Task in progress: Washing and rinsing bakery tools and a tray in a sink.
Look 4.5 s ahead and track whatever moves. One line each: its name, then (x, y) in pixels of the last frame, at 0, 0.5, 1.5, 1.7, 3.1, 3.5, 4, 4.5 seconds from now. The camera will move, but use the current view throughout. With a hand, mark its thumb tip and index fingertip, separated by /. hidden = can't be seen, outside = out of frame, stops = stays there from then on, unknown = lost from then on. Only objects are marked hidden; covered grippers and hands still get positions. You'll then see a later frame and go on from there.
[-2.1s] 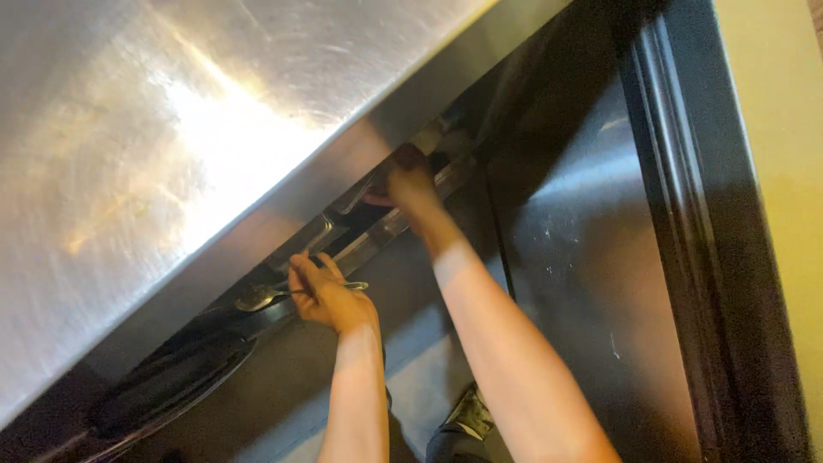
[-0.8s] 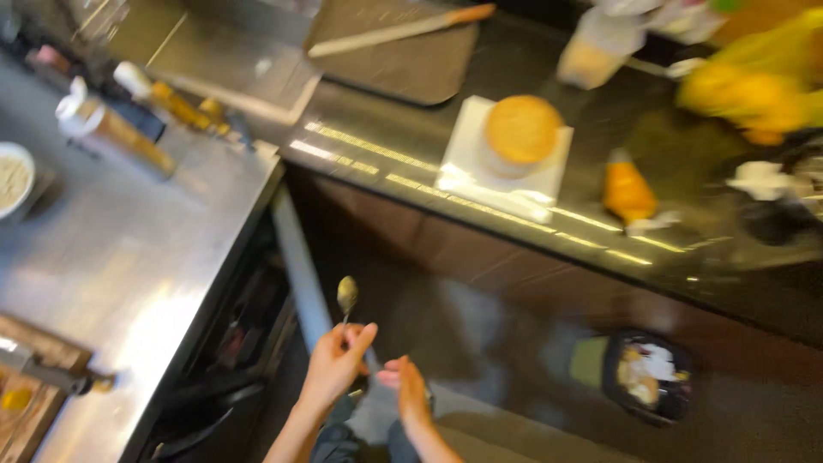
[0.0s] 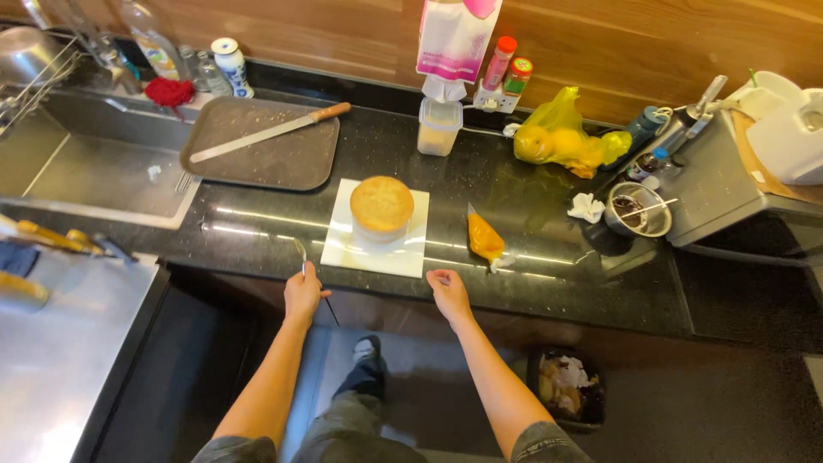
metal spoon: (312, 278) (307, 241) (311, 191) (328, 186) (353, 119) (290, 104) (206, 111) (178, 99)
dark brown tray: (261, 144) (261, 144) (261, 144) (261, 144) (259, 126) (223, 132) (144, 139) (114, 128)
long bread knife with wooden handle: (271, 132) (271, 132) (271, 132) (271, 132) (271, 132) (230, 114) (145, 116) (129, 105)
orange piping bag: (484, 237) (484, 237) (450, 223) (440, 220) stops
left hand: (310, 261)/(320, 283) (312, 228)/(320, 238) (329, 179)/(330, 197) (336, 169)/(346, 181) (241, 156)/(250, 168) (195, 159)/(189, 166) (109, 171)/(92, 176) (83, 152)/(66, 162)
right hand: (429, 273)/(435, 273) (415, 251)/(421, 253) (442, 222)/(466, 209) (439, 185)/(452, 176) (343, 112)/(344, 114) (278, 91)/(282, 91) (199, 98)/(204, 98) (162, 84)/(176, 87)

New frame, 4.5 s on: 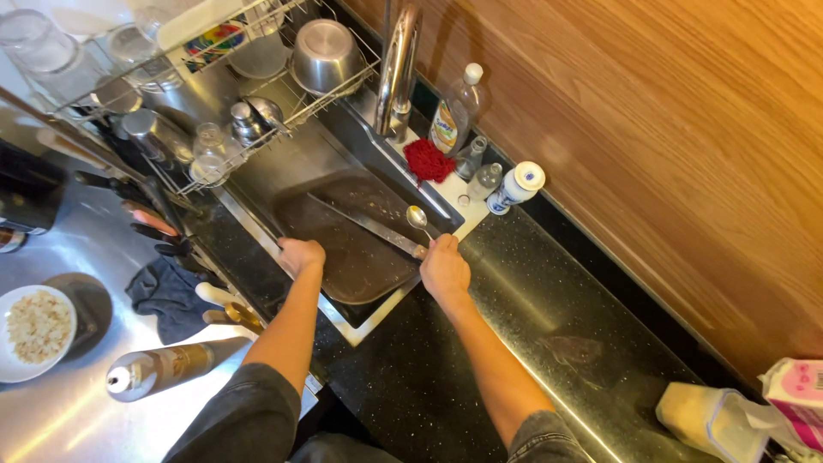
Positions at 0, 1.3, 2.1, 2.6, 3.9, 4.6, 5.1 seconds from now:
metal spoon: (428, 234) (474, 228) (481, 350) (497, 343) stops
dark brown tray: (350, 239) (345, 231) (452, 314) (474, 305) stops
long bread knife with wooden handle: (379, 230) (389, 230) (497, 315) (498, 300) (368, 201) (379, 214) (387, 224)
left hand: (307, 245)/(287, 245) (297, 255)/(282, 250) (420, 354)/(404, 362) (384, 202)/(371, 185) (366, 213)/(357, 214) (371, 213)/(372, 222) (376, 216)/(374, 220)
right hand: (429, 242)/(440, 246) (481, 236)/(483, 240) (496, 368)/(503, 364) (547, 355)/(558, 349) (369, 227)/(369, 229) (369, 231)/(382, 218) (419, 261)/(415, 237)

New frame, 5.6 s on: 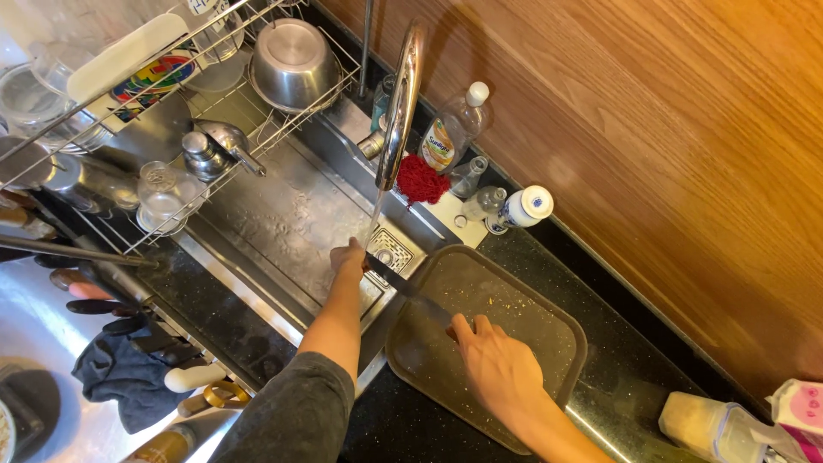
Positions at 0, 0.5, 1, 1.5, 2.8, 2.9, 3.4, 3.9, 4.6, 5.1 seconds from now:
long bread knife with wooden handle: (414, 295) (382, 264) (349, 227) (415, 280) (361, 220) (365, 225) (352, 241) (305, 261) (311, 295) (142, 448)
left hand: (357, 236)/(360, 251) (350, 236)/(365, 253) (374, 245)/(377, 246) (359, 234)/(359, 235) (360, 254)/(362, 257) (360, 255)/(362, 258) (371, 266)/(376, 268) (374, 301)/(373, 306) (188, 381)/(149, 380) (258, 419)/(220, 424)
right hand: (467, 344)/(468, 331) (419, 318)/(416, 295) (383, 272)/(390, 255) (464, 324)/(466, 313) (382, 226)/(380, 241) (390, 231)/(387, 244) (371, 261)/(376, 252) (262, 299)/(267, 271) (293, 322)/(288, 295) outside

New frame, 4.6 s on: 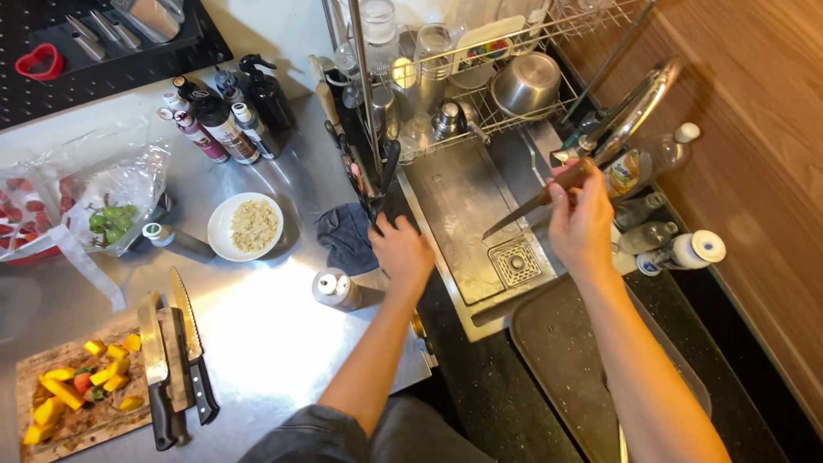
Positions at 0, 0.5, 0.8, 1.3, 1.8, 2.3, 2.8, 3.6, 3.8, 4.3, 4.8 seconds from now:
metal spoon: (621, 435) (621, 435) (621, 435) (621, 435) (617, 434) (623, 396) (566, 296) (532, 263) (525, 262) (530, 266) (517, 251)
dark brown tray: (607, 383) (607, 383) (607, 383) (607, 383) (598, 384) (553, 324) (523, 243) (490, 222) (489, 220) (482, 220) (483, 223)
long bread knife with wooden handle: (538, 202) (438, 216) (402, 219) (390, 248) stops
left hand: (417, 231)/(399, 216) (436, 287)/(412, 276) (436, 290)/(410, 276) (520, 291)/(514, 280) (548, 310)/(537, 310) (499, 257)/(489, 260) (455, 204)/(447, 203) (474, 231)/(455, 233) (490, 244)/(470, 241) (479, 253)/(455, 249) (481, 260)/(457, 257)
right hand: (555, 187)/(569, 164) (470, 198)/(478, 167) (410, 225)/(409, 191) (587, 312)/(586, 303) (627, 458)/(637, 461) (636, 415)/(642, 418) (578, 313)/(582, 314) (538, 270)/(542, 272) (538, 269)/(540, 272) (542, 275)/(545, 277) (517, 257)/(515, 260)

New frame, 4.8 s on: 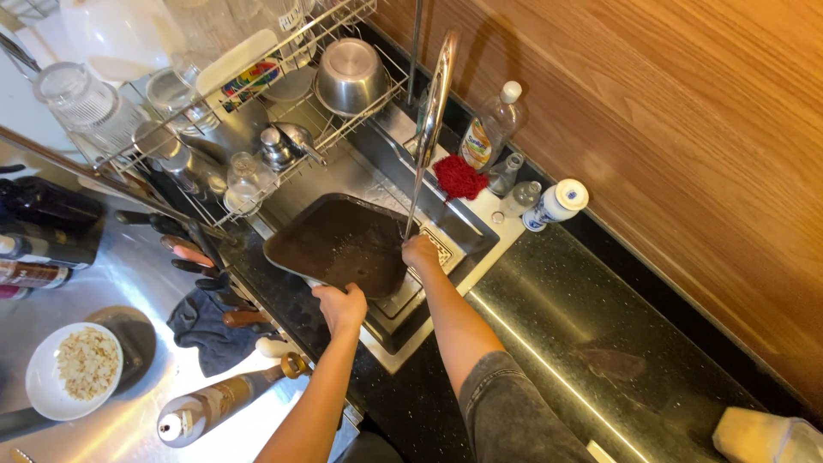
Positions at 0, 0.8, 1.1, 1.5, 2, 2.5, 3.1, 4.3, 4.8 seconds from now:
metal spoon: (405, 238) (404, 245) (399, 242) (400, 238) (462, 240) (500, 234) stops
dark brown tray: (337, 246) (339, 255) (339, 257) (342, 256) (367, 252) (369, 250) (370, 220) (395, 226) (359, 232)
left hand: (350, 285)/(326, 291) (353, 298)/(333, 304) (353, 299)/(329, 303) (355, 297)/(331, 300) (391, 291)/(385, 287) (392, 276)/(389, 273) (413, 234)/(427, 233) (409, 231)/(383, 230) (424, 244)/(436, 223)
right hand: (406, 245)/(406, 248) (408, 233)/(399, 247) (397, 237)/(396, 245) (391, 237)/(393, 244) (463, 241)/(466, 240) (495, 237)/(488, 218) (428, 217)/(441, 198) (442, 225)/(445, 210) (425, 245)/(424, 237)

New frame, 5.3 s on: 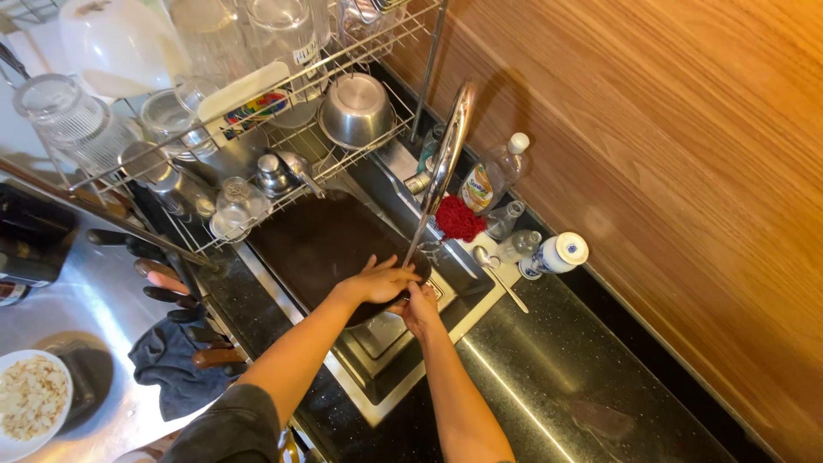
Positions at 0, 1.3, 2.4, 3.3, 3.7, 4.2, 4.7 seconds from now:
dark brown tray: (334, 257) (404, 301) (434, 316) (362, 285) (347, 293) (345, 286) (342, 270)
left hand: (406, 282)/(416, 272) (368, 271)/(338, 285) (370, 270)/(339, 253) (279, 274)/(291, 270) (323, 319)/(312, 295) (321, 308)/(309, 276) (343, 289)/(318, 255)
right hand: (410, 280)/(400, 277) (462, 296)/(467, 282) (493, 329)/(495, 310) (431, 292)/(438, 279) (360, 263)/(373, 247) (378, 252)/(383, 236) (349, 276)/(349, 268)

